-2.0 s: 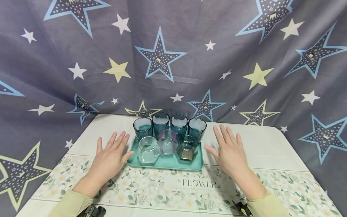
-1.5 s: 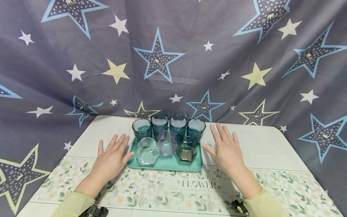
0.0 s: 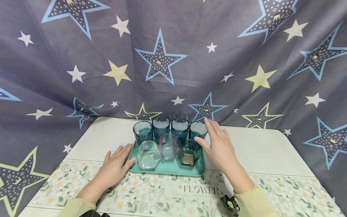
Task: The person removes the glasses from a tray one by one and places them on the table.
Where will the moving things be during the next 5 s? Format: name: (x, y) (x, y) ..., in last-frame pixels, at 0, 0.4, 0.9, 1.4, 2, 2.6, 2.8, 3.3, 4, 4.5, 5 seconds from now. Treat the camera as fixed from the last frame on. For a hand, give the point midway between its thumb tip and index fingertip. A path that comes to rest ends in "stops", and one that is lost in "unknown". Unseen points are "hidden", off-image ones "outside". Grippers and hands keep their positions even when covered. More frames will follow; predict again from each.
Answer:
tall blue glass: (197, 133) (197, 133) (197, 133) (197, 133) (197, 133) (197, 132) (198, 133) (198, 133) (201, 131) (211, 126) (221, 128)
right hand: (197, 127) (195, 126) (193, 124) (196, 122) (195, 125) (194, 126) (194, 127) (194, 127) (198, 124) (207, 120) (218, 122)

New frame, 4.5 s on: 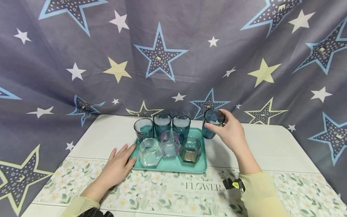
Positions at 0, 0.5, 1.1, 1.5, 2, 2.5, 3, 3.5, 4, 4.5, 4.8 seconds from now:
tall blue glass: (213, 123) (223, 125) (235, 128) (235, 129) (233, 131) (232, 133) (231, 132) stops
right hand: (208, 117) (220, 118) (232, 120) (233, 121) (230, 123) (229, 125) (227, 125) stops

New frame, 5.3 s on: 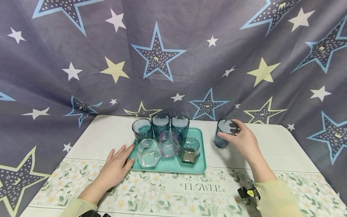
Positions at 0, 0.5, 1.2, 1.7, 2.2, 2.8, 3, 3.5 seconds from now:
right hand: (221, 126) (218, 125) (222, 120) (206, 115) (190, 114) (186, 115) (186, 116) (184, 117)

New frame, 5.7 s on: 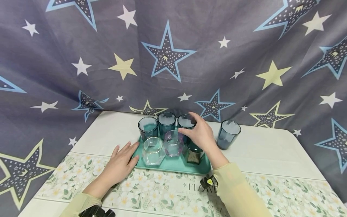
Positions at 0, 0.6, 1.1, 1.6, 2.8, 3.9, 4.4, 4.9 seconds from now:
tall blue glass: (186, 126) (192, 119) (202, 121) (215, 124) (245, 141) (248, 142) stops
right hand: (181, 120) (186, 114) (196, 115) (211, 116) (240, 131) (244, 131) stops

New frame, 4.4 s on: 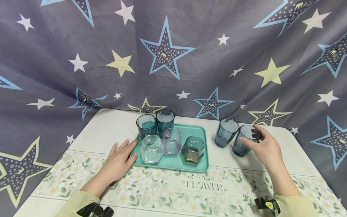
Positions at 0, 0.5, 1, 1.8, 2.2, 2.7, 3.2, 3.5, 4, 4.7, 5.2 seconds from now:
right hand: (242, 129) (242, 129) (242, 129) (243, 129) (243, 130) (243, 130) (243, 130) (243, 130) (243, 129) (243, 127) (233, 119)

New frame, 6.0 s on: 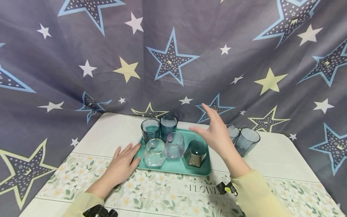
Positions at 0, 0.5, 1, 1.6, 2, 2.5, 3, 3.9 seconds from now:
right hand: (193, 115) (176, 116) (167, 119) (165, 120) stops

